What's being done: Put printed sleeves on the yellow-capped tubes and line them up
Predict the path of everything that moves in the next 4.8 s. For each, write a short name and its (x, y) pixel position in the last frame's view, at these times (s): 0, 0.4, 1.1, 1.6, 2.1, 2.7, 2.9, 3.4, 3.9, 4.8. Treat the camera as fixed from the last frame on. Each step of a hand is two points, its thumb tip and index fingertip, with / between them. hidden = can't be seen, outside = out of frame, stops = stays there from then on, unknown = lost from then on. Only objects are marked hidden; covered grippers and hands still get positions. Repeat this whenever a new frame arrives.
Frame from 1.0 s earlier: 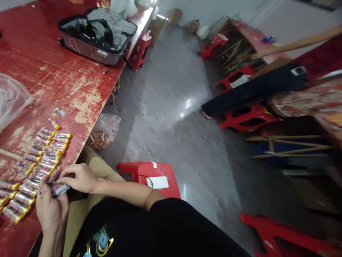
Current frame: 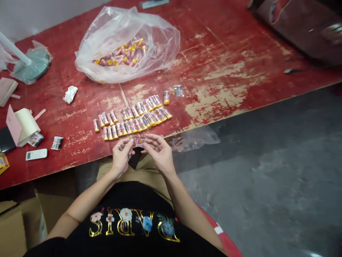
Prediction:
stack of printed sleeves: (123, 147) (112, 148) (110, 150) (106, 145) (94, 132) (98, 131) (101, 136) (108, 143) (111, 148) (112, 137)
yellow-capped tube: hidden hidden hidden hidden hidden (130, 119) (131, 128) (127, 139) (126, 141) (133, 102)
printed sleeve: (138, 141) (127, 142) (125, 143) (120, 140) (102, 128) (109, 123) (114, 128) (119, 134) (124, 139) (133, 101)
left hand: (134, 140)/(132, 142) (122, 141)/(121, 143) (119, 142)/(119, 144) (111, 135)/(113, 140) (94, 121)/(97, 130) (96, 119)/(102, 127) (102, 124)/(107, 128) (117, 134)/(115, 129) (121, 140)/(117, 128) (113, 128)/(112, 124)
right hand: (143, 143)/(145, 138) (132, 143)/(135, 137) (127, 143)/(132, 135) (137, 125)/(136, 121) unknown

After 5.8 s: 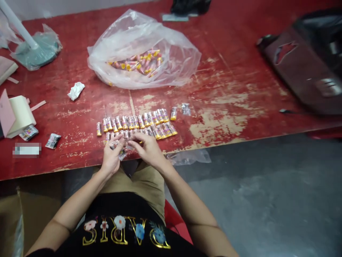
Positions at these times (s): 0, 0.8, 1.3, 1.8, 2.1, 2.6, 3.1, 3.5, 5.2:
stack of printed sleeves: (119, 150) (106, 130) (115, 132) (116, 147) (114, 147) (119, 154) (103, 157) (81, 154) hidden
yellow-capped tube: hidden hidden (162, 114) (142, 144) (132, 147) (132, 148) (105, 133) (91, 127) hidden
printed sleeve: (126, 143) (116, 127) (124, 124) (127, 138) (127, 142) (130, 146) (104, 132) (91, 126) hidden
left hand: (125, 138)/(123, 136) (112, 118)/(111, 128) (121, 118)/(119, 126) (122, 133)/(121, 137) (128, 142)/(120, 130) (136, 152)/(126, 133) (101, 142)/(104, 138) (81, 145)/(79, 141) unknown
right hand: (131, 141)/(131, 143) (152, 71)/(151, 70) (158, 119)/(159, 111) (141, 149)/(146, 140) (142, 156)/(142, 141) (141, 154)/(140, 152) (114, 135)/(110, 133) (94, 131)/(92, 135) unknown

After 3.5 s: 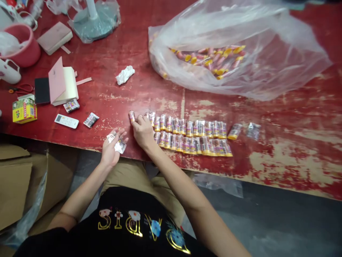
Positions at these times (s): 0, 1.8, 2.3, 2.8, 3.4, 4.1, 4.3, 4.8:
stack of printed sleeves: (117, 143) hidden hidden (173, 120) (179, 156) (180, 169) (176, 167) (140, 149)
yellow-capped tube: hidden hidden hidden (271, 55) (250, 180) (206, 169) (200, 166) (153, 132)
printed sleeve: hidden hidden hidden hidden (199, 147) (212, 169) (207, 166) (154, 132)

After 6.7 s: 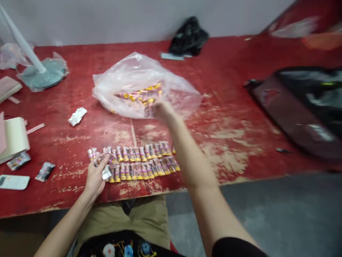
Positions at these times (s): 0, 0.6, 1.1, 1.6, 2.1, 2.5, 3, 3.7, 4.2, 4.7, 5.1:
stack of printed sleeves: (105, 170) (111, 196) (109, 209) (109, 215) (107, 218) (110, 219) (110, 218) (107, 214) (84, 206) (92, 207) (98, 198)
yellow-capped tube: hidden hidden (155, 218) (143, 214) (153, 226) (149, 223) (128, 214) (121, 207) (100, 177) stops
printed sleeve: (110, 157) (114, 176) (119, 196) (123, 208) (117, 205) (124, 207) (125, 216) (118, 209) (99, 178) (95, 180) hidden
left hand: (113, 155)/(109, 154) (115, 182)/(111, 176) (113, 191)/(110, 186) (117, 199)/(114, 193) (109, 196)/(111, 192) (114, 200)/(114, 194) (125, 213)/(119, 186) (120, 207)/(116, 186) (85, 196)/(84, 187) (96, 193)/(96, 186) (106, 184)/(105, 181)
right hand: (145, 108)/(146, 107) (140, 187)/(132, 184) (152, 227)/(156, 204) (142, 216)/(139, 206) (157, 226)/(153, 203) (147, 227)/(157, 216) (136, 225)/(134, 220) (129, 216)/(128, 212) (104, 185)/(99, 181) (98, 198)/(103, 199) (115, 185)/(115, 189)

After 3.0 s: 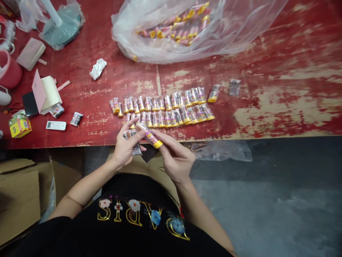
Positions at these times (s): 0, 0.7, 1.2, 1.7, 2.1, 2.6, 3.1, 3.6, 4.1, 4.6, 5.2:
stack of printed sleeves: (133, 141) (130, 141) (109, 145) (116, 141) (121, 132) (121, 105) (132, 115) (130, 132) (127, 137) (114, 143) (106, 135)
yellow-capped tube: (150, 136) (143, 134) (121, 122) stops
yellow-capped tube: hidden hidden hidden hidden hidden hidden (163, 111) (156, 132) (143, 133) (123, 135) (113, 120)
printed sleeve: (148, 133) (141, 132) (121, 121) (117, 121) hidden hidden hidden hidden hidden hidden hidden
printed sleeve: hidden hidden hidden hidden (131, 122) (126, 94) (144, 105) (148, 125) (140, 130) (121, 133) (114, 122)
left hand: (148, 132)/(141, 120) (143, 132)/(138, 123) (109, 137)/(108, 132) (119, 129)/(118, 127) (129, 118)/(126, 122) (132, 89)/(127, 98) (137, 93)/(133, 102) (145, 120)/(140, 118) (143, 135)/(136, 119) (122, 134)/(119, 127) (107, 129)/(105, 125)
right hand: (158, 144)/(157, 134) (151, 139)/(150, 134) (126, 128)/(121, 125) (121, 134)/(125, 137) (137, 119)/(137, 123) outside/(191, 16) (163, 120)/(160, 108) (163, 141)/(158, 125) (150, 140)/(147, 135) (127, 138)/(123, 135) (124, 133)/(118, 128)

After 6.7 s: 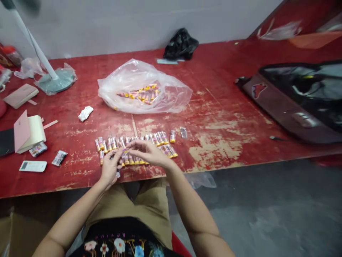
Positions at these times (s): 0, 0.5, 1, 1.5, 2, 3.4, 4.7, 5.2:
stack of printed sleeves: (116, 164) (122, 145) (132, 173) (129, 185) (128, 186) (143, 176) (155, 174) (168, 157)
yellow-capped tube: hidden (152, 98) (155, 157) (143, 182) (139, 174) (185, 148) (182, 147) hidden
loose printed sleeve: (183, 133) (183, 133) (183, 133) (183, 133) (183, 133) (183, 133) (198, 131) (189, 158)
printed sleeve: (126, 151) (125, 126) (141, 150) (139, 168) (137, 168) (184, 146) (181, 146) hidden
left hand: (125, 150)/(121, 154) (127, 127)/(123, 133) (140, 148)/(135, 150) (142, 167)/(135, 167) (138, 164)/(134, 169) (152, 162)/(150, 158) (167, 161)/(161, 157) (193, 159)/(182, 161)
right hand: (132, 145)/(130, 144) (148, 102)/(150, 102) (152, 161)/(163, 156) (148, 176)/(145, 172) (142, 185)/(143, 171) (191, 154)/(189, 151) (200, 133)/(195, 139) (202, 166)/(194, 164)

